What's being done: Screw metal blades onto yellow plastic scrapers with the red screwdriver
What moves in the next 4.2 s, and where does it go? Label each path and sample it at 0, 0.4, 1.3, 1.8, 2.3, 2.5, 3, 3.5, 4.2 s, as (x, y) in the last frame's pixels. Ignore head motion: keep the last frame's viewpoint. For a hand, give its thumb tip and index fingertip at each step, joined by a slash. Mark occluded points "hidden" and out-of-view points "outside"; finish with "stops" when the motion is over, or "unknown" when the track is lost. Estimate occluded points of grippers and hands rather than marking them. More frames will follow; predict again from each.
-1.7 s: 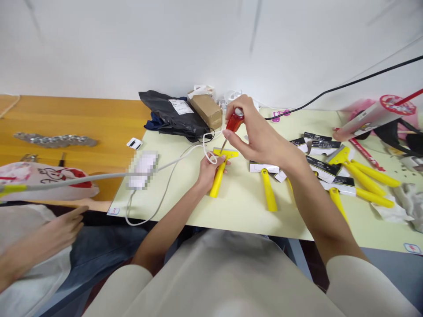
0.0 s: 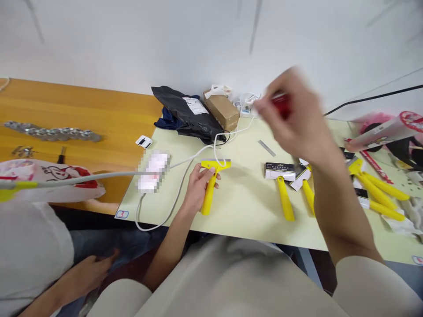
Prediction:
red screwdriver: (279, 106) (223, 143) (258, 162) (265, 163) (270, 185) (271, 177) (270, 170) (278, 161) (338, 148)
yellow plastic scraper: (211, 186) (215, 196) (230, 194) (236, 202) (238, 207) (240, 200) (244, 186) (249, 186) (242, 181)
left hand: (216, 168)/(211, 167) (220, 178)/(223, 173) (235, 169)/(246, 171) (246, 180)/(250, 183) (249, 187)/(246, 186) (250, 180)/(248, 179) (258, 166)/(255, 164) (264, 166)/(259, 164) (255, 164)/(250, 161)
right hand: (243, 119)/(248, 118) (223, 150)/(221, 148) (249, 165)/(248, 168) (253, 177)/(247, 171) (272, 180)/(254, 189) (276, 175)/(259, 179) (269, 169)/(258, 168) (269, 163)/(267, 165) (404, 108)/(338, 148)

